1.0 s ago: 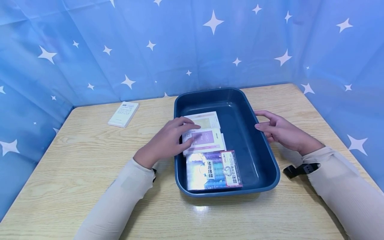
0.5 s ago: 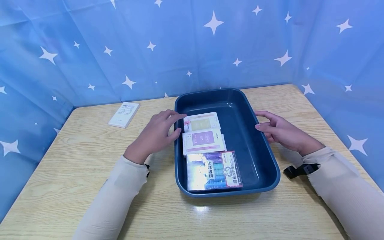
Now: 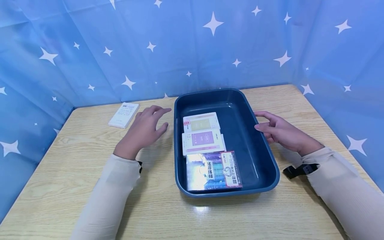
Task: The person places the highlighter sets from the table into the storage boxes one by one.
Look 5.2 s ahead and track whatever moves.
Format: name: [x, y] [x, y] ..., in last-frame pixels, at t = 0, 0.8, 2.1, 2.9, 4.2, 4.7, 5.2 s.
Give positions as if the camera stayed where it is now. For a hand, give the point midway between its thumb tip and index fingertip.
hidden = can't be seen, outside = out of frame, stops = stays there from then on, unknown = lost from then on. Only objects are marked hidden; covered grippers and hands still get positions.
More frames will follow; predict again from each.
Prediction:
white highlighter box with printed text and barcode: [124, 115] [124, 115] [124, 114] [124, 114] [129, 119] [135, 120] [141, 121]
left hand: [174, 117] [159, 116] [145, 121] [143, 124] [141, 129] [146, 129] [152, 126]

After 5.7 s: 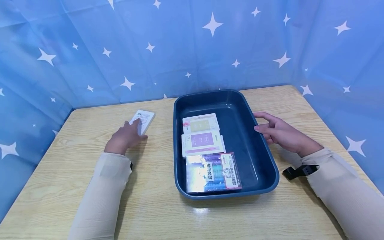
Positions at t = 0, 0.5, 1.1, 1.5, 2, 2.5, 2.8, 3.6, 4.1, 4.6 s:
white highlighter box with printed text and barcode: [140, 122] [141, 122] [142, 124] [143, 124] [144, 122] [144, 118] [146, 116] [150, 113] [153, 113] [158, 113]
left hand: [147, 128] [147, 127] [146, 130] [145, 128] [148, 122] [148, 118] [149, 117] [151, 114] [155, 113] [159, 114]

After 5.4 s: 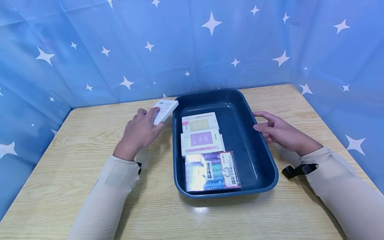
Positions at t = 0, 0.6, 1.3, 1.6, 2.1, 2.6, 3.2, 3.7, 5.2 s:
white highlighter box with printed text and barcode: [163, 112] [166, 111] [168, 111] [169, 111] [171, 111] [172, 111] [173, 111] [176, 111] [188, 115]
left hand: [165, 114] [170, 116] [173, 116] [175, 116] [175, 117] [175, 117] [176, 117] [178, 117] [188, 122]

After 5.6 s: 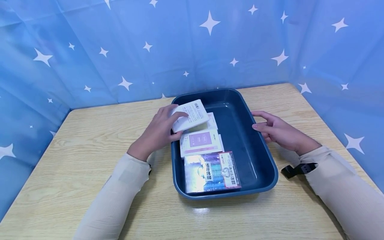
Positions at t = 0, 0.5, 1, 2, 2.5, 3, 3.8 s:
white highlighter box with printed text and barcode: [189, 116] [192, 117] [193, 118] [193, 120] stops

